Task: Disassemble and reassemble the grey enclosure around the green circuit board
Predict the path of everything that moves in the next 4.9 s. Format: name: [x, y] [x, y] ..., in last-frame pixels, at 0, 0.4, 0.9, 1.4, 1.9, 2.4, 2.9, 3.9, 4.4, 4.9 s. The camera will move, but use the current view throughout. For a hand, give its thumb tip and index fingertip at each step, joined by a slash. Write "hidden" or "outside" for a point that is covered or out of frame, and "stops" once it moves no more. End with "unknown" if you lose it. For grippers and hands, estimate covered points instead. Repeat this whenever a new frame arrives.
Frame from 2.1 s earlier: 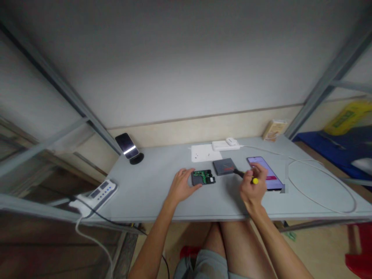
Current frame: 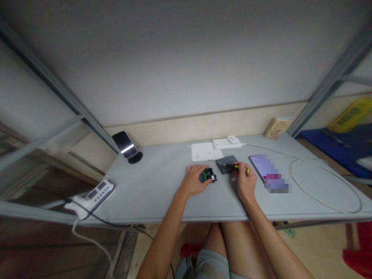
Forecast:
black and yellow screwdriver: [232, 166] [229, 168] [227, 170] [227, 169] [229, 167] [223, 166] [215, 160] [211, 159] [217, 161] [217, 160]
left hand: [211, 180]/[210, 168] [208, 175]/[207, 167] [203, 169]/[203, 169] [203, 170]/[205, 170] [211, 180]/[209, 166] stops
right hand: [240, 162]/[233, 164] [239, 163]/[231, 166] [235, 163]/[229, 166] [235, 163]/[233, 163] [235, 162]/[236, 159] [223, 162]/[225, 158] [216, 159]/[212, 153] [213, 150]/[213, 152] [214, 150]/[219, 154] [214, 149]/[219, 153]

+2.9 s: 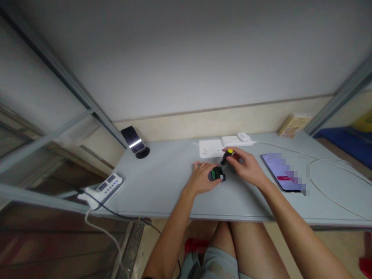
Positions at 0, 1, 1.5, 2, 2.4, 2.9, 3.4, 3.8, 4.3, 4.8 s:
left hand: [221, 180]/[220, 166] [222, 179]/[217, 171] stops
right hand: [226, 157]/[222, 150] [224, 146]/[224, 149] [226, 147]/[230, 152] [226, 145]/[231, 150] [230, 145]/[231, 149] [227, 146]/[229, 149] [226, 146]/[231, 148] [229, 144]/[230, 148] [232, 146]/[234, 149] [233, 145]/[233, 150]

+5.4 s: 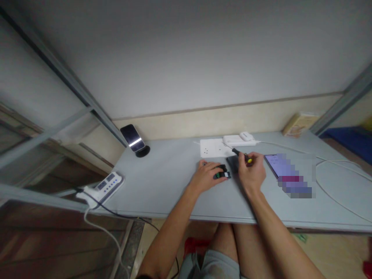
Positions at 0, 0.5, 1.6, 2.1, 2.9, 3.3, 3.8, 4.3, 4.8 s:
black and yellow screwdriver: [239, 154] [236, 157] [233, 162] [235, 155] [230, 158] stops
left hand: [226, 179]/[223, 173] [207, 161]/[210, 158] [205, 161]/[206, 160] [209, 164]/[212, 163] [204, 164]/[209, 167] stops
right hand: [241, 153]/[247, 155] [241, 157]/[245, 158] [239, 159]/[242, 161] [242, 150]/[239, 149] [234, 153]/[233, 153] stops

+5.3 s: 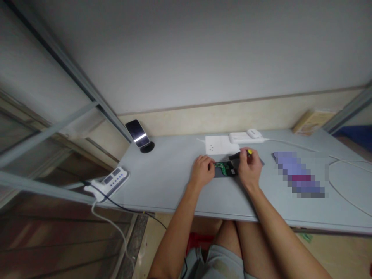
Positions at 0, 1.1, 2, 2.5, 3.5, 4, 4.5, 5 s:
black and yellow screwdriver: [237, 156] [218, 149] [224, 152] [221, 151] [213, 144] [221, 147] [220, 147] [224, 144]
right hand: [241, 150]/[240, 150] [216, 145]/[214, 145] [223, 148]/[221, 147] [221, 147]/[219, 146] [213, 135]/[210, 137] [219, 140]/[219, 144] [220, 141]/[219, 143] [224, 139]/[223, 141]

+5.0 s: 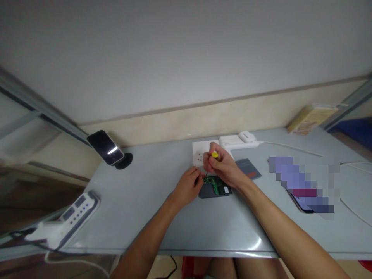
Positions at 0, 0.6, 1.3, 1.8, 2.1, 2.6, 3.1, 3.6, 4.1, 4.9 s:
black and yellow screwdriver: [212, 162] [211, 165] [211, 165] [214, 167] [207, 170] [211, 161] [260, 145] [243, 173] [226, 189] [239, 149]
grey enclosure cover with red lettering: [248, 170] [248, 170] [248, 170] [248, 170] [248, 170] [248, 170] [248, 170] [237, 174] [220, 183] [218, 180]
left hand: [202, 176]/[206, 180] [202, 176]/[205, 180] [202, 176]/[205, 180] [202, 176]/[207, 178] [202, 176]/[206, 177] [201, 176]/[205, 180] [203, 178]/[208, 178] [208, 201]/[210, 175] [211, 201]/[210, 174] [210, 192]/[210, 174]
right hand: [210, 157]/[210, 156] [214, 149]/[204, 155] [207, 159]/[209, 158] [208, 169]/[211, 162] [200, 169]/[203, 165] [201, 157]/[211, 152] [244, 140]/[250, 142] [248, 181]/[231, 169] [231, 195]/[215, 180] [248, 134]/[242, 145]

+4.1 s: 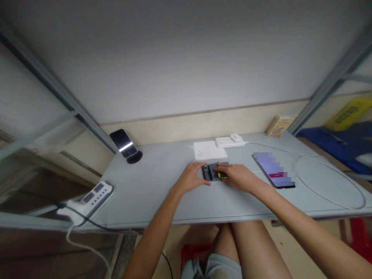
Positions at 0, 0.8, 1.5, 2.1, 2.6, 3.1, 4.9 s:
black and yellow screwdriver: [221, 175] [230, 144] [217, 149] [223, 146] [222, 146] [222, 147] [242, 148]
grey enclosure cover with red lettering: [216, 171] [215, 169] [211, 165] [210, 166] [210, 166] [210, 166] [215, 167]
left hand: [210, 186]/[208, 164] [209, 177]/[209, 164] [203, 164]/[205, 165] [200, 148]/[200, 146] [202, 150]/[201, 151] [202, 150]/[199, 153] [219, 167]/[221, 162]
right hand: [225, 179]/[212, 169] [235, 132]/[232, 141] [218, 145]/[218, 147] [231, 137]/[227, 144] [227, 139]/[224, 145] [227, 139]/[224, 145] [250, 135]/[247, 139]

